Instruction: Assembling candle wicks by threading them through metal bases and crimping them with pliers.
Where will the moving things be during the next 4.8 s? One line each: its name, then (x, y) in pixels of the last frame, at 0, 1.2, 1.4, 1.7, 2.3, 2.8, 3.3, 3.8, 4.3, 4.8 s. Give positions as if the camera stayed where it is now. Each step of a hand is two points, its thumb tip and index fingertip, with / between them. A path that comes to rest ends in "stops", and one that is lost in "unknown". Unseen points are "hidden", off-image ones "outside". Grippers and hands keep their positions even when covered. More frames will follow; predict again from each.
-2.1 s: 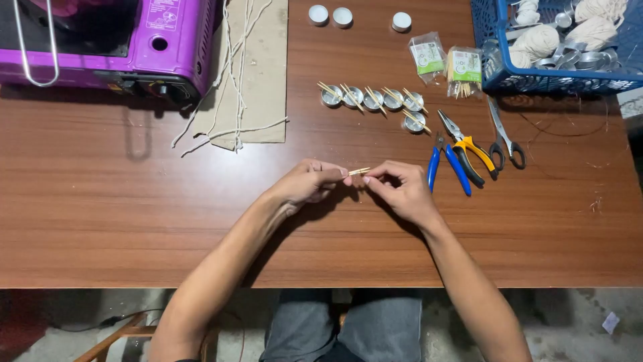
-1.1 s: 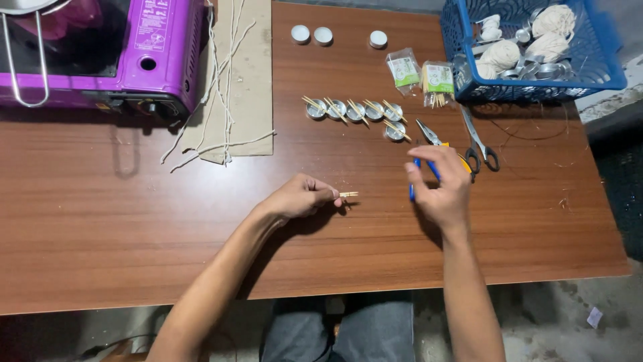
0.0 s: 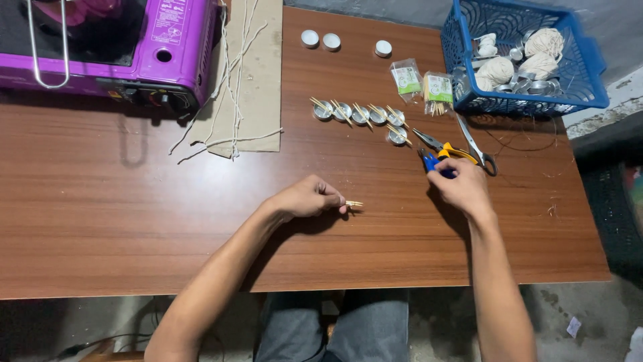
blue-handled wire cutters: (432, 164) (388, 208) (385, 206) (385, 204) (382, 201) (382, 200) (381, 196) (398, 189) (436, 182) (401, 171)
right hand: (428, 175)/(434, 172) (382, 213)/(402, 217) (379, 211)/(397, 214) (378, 209)/(395, 211) (375, 207)/(392, 209) (375, 208)/(403, 211) (373, 205)/(396, 210) (390, 194)/(415, 202) (430, 189)/(444, 200) (396, 181)/(407, 178)

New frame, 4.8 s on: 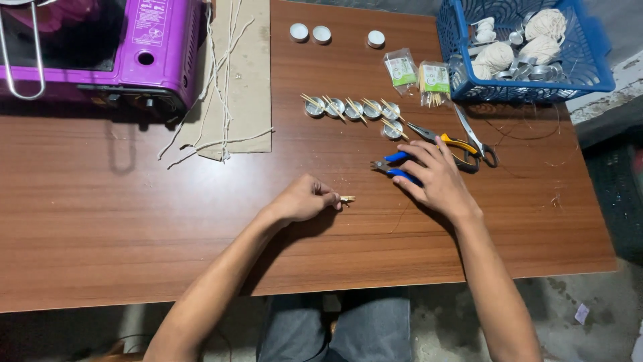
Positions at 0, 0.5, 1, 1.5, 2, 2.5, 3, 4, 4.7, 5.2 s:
toothpick pair with wick and metal base: (346, 199) (346, 200) (346, 199) (346, 195) (344, 196) (343, 193) (344, 198) (344, 198) (344, 191) (349, 184)
blue-handled wire cutters: (397, 167) (411, 169) (437, 167) (453, 170) stops
left hand: (336, 198)/(340, 209) (336, 199)/(340, 210) (335, 198)/(341, 209) (337, 193)/(342, 205) (335, 194)/(342, 201) (335, 192)/(342, 203) (336, 196)/(339, 206) (336, 197)/(342, 210) (337, 189)/(342, 202) (339, 194)/(345, 181)
right hand: (393, 177)/(404, 173) (409, 177)/(419, 172) (431, 176)/(442, 174) (368, 192)/(370, 187) (348, 197)/(347, 193) (349, 195)/(350, 188) (351, 203)/(355, 195) (351, 201)/(354, 195) (347, 193)/(345, 188) (354, 185)/(351, 182)

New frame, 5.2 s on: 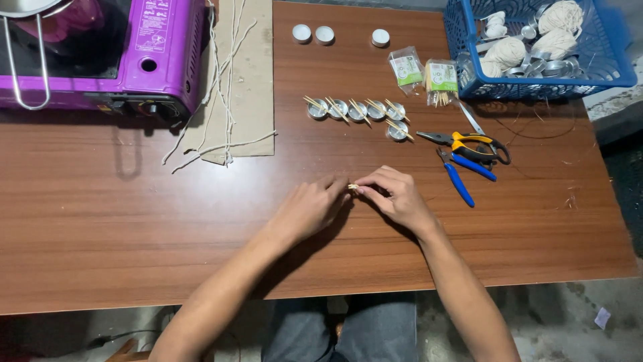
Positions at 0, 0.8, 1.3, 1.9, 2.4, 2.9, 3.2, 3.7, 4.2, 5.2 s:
yellow and black needle-nose pliers: (456, 141) (456, 141) (456, 141) (456, 141) (457, 142) (473, 127) (493, 124) (556, 101) (424, 137) (392, 183)
left hand: (343, 198)/(348, 184) (349, 190)/(351, 188) (339, 197)/(347, 188) (339, 196)/(348, 191) (342, 194)/(353, 190) (332, 189)/(341, 186) (337, 187)/(337, 190) (336, 187)/(338, 189) (328, 190)/(336, 186) (332, 194)/(339, 188)
right hand: (357, 188)/(354, 185) (358, 188)/(354, 185) (359, 186)/(357, 185) (360, 188)/(357, 184) (464, 157)/(468, 146) (481, 139)/(485, 133) (513, 131)/(504, 136) (576, 124)/(558, 131) (432, 141)/(423, 153) (383, 194)/(403, 190)

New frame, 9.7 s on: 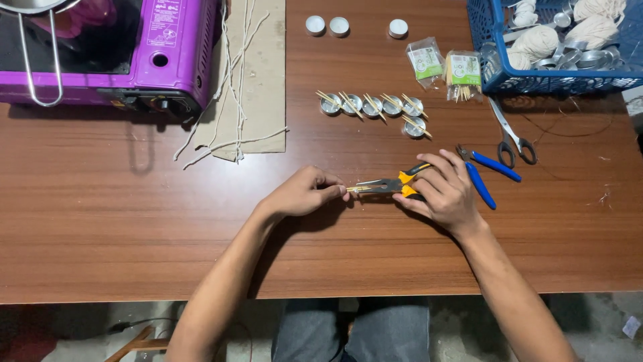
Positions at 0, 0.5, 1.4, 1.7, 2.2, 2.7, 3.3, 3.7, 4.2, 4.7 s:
left hand: (344, 189)/(353, 196) (345, 188)/(355, 194) (345, 185)/(340, 204) (345, 187)/(346, 204) (345, 187)/(345, 203) (345, 189)/(350, 203) (343, 188)/(350, 201) (343, 187)/(351, 199) (343, 190)/(353, 196) (344, 190)/(354, 191)

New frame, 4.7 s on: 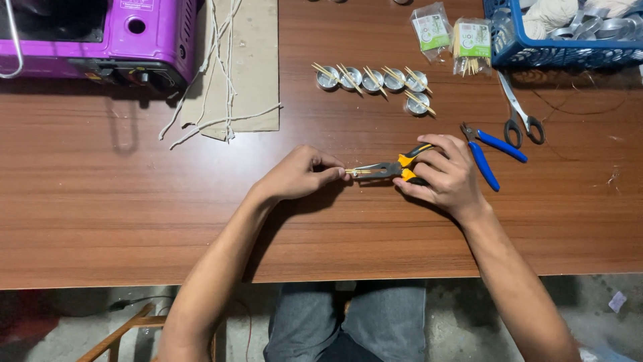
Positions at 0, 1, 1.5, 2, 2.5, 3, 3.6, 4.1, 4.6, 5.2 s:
toothpick pair with wick and metal base: (356, 172) (354, 172) (354, 173) (355, 174) (353, 173) (354, 173) (353, 173) (355, 161) (353, 137) (354, 141)
yellow and black needle-nose pliers: (404, 168) (403, 168) (402, 168) (402, 169) (402, 169) (402, 169) (402, 170) (418, 156) (404, 173) (392, 172)
left hand: (341, 172)/(352, 173) (343, 173)/(355, 173) (343, 174)/(354, 174) (344, 174)/(356, 175) (342, 174)/(354, 174) (342, 174)/(354, 171) (342, 174)/(355, 171) (338, 167)/(352, 161) (341, 151)/(352, 148) (343, 150)/(354, 145)
right hand: (393, 176)/(418, 177) (393, 177)/(416, 177) (393, 177)/(415, 177) (393, 178)/(414, 177) (393, 177)/(414, 178) (393, 177)/(415, 180) (395, 177)/(417, 181) (403, 169)/(428, 167) (411, 173)/(397, 194) (396, 176)/(393, 199)

